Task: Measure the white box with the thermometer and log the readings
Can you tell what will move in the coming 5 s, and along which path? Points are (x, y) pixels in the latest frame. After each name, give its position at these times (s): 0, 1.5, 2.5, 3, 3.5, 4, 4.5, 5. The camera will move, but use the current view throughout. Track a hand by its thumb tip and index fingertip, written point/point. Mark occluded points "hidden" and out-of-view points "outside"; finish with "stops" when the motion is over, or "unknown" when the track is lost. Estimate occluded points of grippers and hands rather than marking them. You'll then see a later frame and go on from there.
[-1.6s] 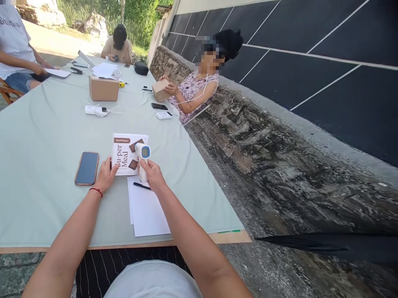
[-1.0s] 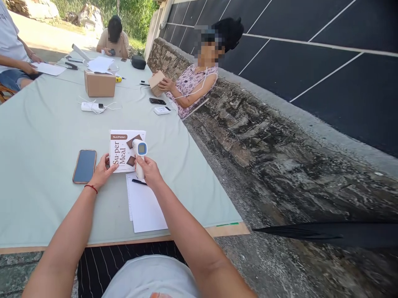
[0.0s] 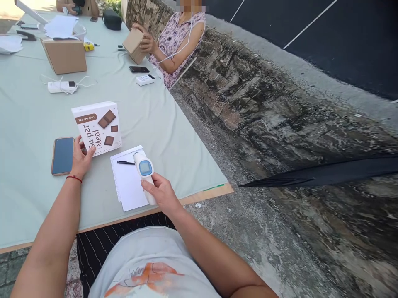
white Super Meal box: (98, 129) (109, 128) stops
white and blue infrared thermometer: (146, 174) (163, 161) stops
black pen: (127, 163) (141, 160) (140, 168) stops
left hand: (95, 147)/(82, 135) (118, 168)/(118, 163) stops
right hand: (141, 180)/(140, 177) (122, 162)/(124, 162) (122, 167)/(122, 169) stops

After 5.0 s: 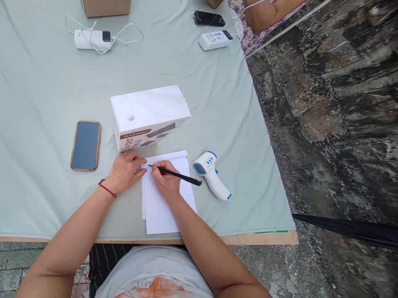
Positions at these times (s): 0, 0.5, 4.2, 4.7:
white Super Meal box: (149, 117) (149, 117) (136, 123) (142, 123)
white and blue infrared thermometer: (211, 175) (211, 175) (207, 165) (213, 175)
black pen: (177, 175) (176, 174) (159, 167) (158, 171)
left hand: (144, 167)/(145, 162) (144, 168)/(145, 162) (122, 142)/(109, 123) (140, 160)/(142, 156)
right hand: (154, 168)/(154, 170) (153, 168)/(153, 171) (196, 166)/(204, 160) (175, 163)/(165, 163)

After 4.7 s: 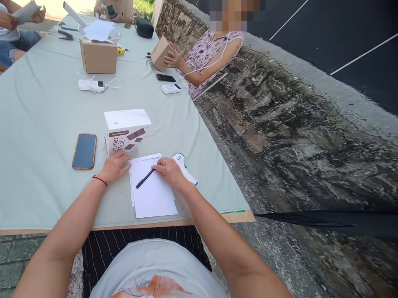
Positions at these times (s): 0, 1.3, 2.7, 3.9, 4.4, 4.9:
black pen: (146, 178) (157, 174) stops
left hand: (129, 164)/(131, 161) (133, 172)/(134, 167) stops
right hand: (157, 167)/(150, 168) (138, 169)/(138, 171) stops

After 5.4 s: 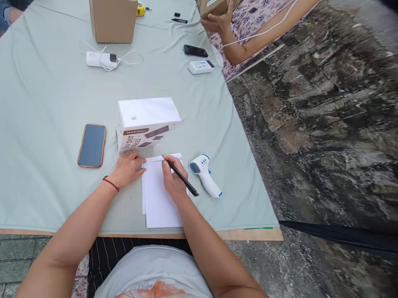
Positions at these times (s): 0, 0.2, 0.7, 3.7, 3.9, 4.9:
white Super Meal box: (147, 123) (147, 123) hidden (136, 123) (137, 122) (145, 124)
white and blue infrared thermometer: (205, 175) (205, 175) (198, 165) (198, 169) (201, 170) (206, 177)
black pen: (181, 175) (165, 174) (161, 171) (161, 171) (161, 171) (176, 175)
left hand: (143, 169)/(144, 163) (135, 156)/(137, 155) unknown
right hand: (164, 162)/(161, 159) (175, 167)/(169, 158) (192, 170)/(200, 163) (191, 172)/(198, 166) (190, 170)/(192, 161) (153, 171)/(154, 171)

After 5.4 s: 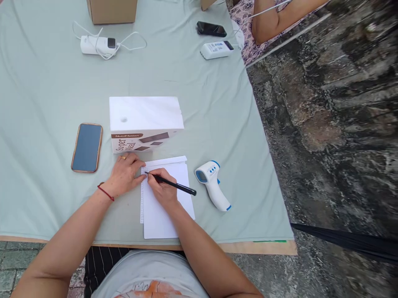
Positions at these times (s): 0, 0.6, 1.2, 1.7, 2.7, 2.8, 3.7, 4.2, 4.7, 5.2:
white and blue infrared thermometer: (213, 185) (213, 185) (213, 185) (213, 185) (213, 185) (213, 185) (213, 185) (213, 185) (213, 185) (215, 172)
black pen: (172, 183) (171, 183) (174, 183) (173, 183) (174, 183) (173, 183) (175, 183) (181, 188) (170, 190) (164, 193)
left hand: (143, 175)/(143, 167) (143, 175)/(144, 167) (144, 175)/(143, 167) (144, 175)/(143, 166) (144, 175)/(143, 167) (144, 175)/(143, 166) (144, 175)/(143, 166) (143, 175)/(143, 167) (119, 149)/(107, 137) unknown
right hand: (150, 175)/(149, 178) (150, 176)/(150, 178) (152, 175)/(152, 178) (151, 176)/(151, 179) (153, 176)/(153, 178) (152, 176)/(153, 178) (154, 176)/(153, 178) (160, 173)/(158, 173) (180, 177)/(174, 165) (202, 177)/(217, 167)

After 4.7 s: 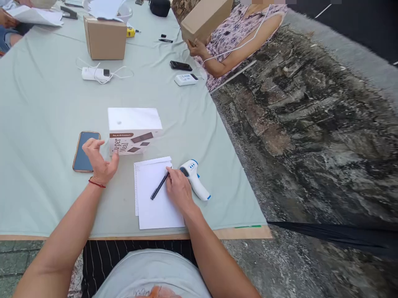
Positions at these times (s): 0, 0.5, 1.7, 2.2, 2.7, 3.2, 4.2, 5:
white Super Meal box: (134, 130) hidden (129, 135) (129, 136) (130, 132) (132, 127) stops
white and blue infrared thermometer: (196, 180) (198, 172) (150, 145) (148, 146) (175, 178) (187, 182) (196, 176) (196, 176)
black pen: (160, 185) (156, 187) (156, 187) (156, 187) (156, 187) (156, 187) (152, 181) (163, 181)
right hand: (170, 178)/(164, 168) (189, 178)/(200, 169) (147, 146)/(147, 152) (144, 147)/(144, 153) (169, 185)/(167, 184) (182, 188)/(178, 180) (167, 177)/(163, 180) (145, 176)/(145, 178)

